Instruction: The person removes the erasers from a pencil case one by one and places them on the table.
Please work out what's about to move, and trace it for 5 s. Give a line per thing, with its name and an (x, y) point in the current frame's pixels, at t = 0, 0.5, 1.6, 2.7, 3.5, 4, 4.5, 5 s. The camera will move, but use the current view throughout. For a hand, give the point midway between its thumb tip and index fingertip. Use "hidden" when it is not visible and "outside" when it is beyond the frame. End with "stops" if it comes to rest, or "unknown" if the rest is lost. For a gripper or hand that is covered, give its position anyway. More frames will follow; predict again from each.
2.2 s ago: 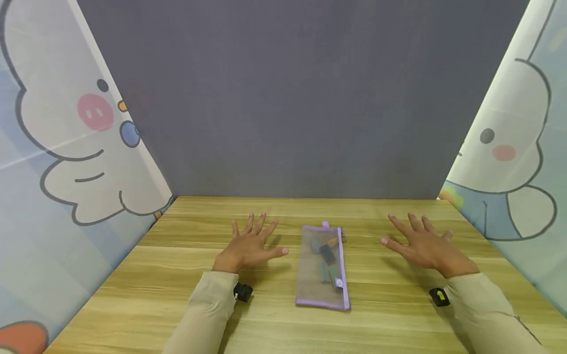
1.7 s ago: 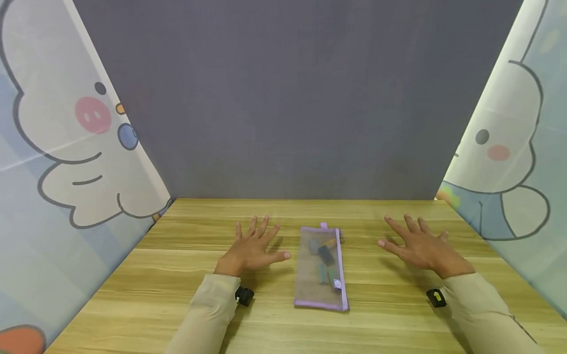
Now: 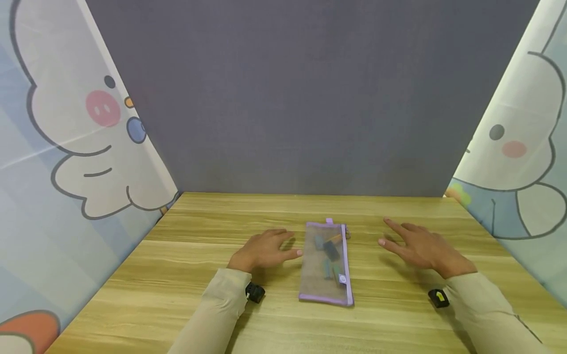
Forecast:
left hand: (298, 246) (300, 246) (306, 247) (312, 251) (319, 248) (321, 254) stops
right hand: (387, 234) (385, 234) (380, 240) (365, 243) (358, 242) (353, 241) (348, 241) (347, 242)

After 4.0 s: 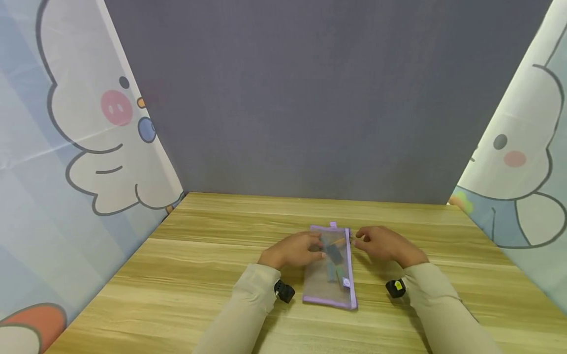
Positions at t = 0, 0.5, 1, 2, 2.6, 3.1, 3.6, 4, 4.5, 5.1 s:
left hand: (325, 256) (326, 260) (328, 257) (335, 256) (335, 261) (339, 256) stops

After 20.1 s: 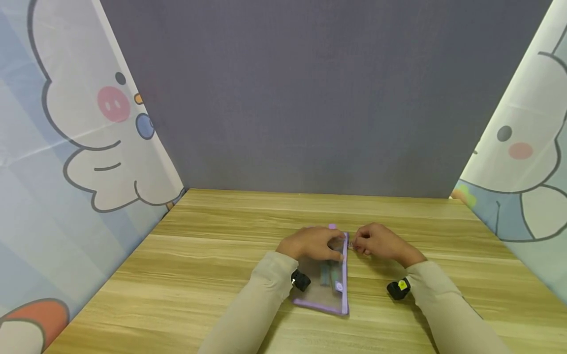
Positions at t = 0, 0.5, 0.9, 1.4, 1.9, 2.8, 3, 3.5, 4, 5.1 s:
right hand: (357, 248) (357, 252) (355, 256) (356, 246) (354, 253) (355, 250) (354, 253) (355, 259) (355, 260) (354, 255)

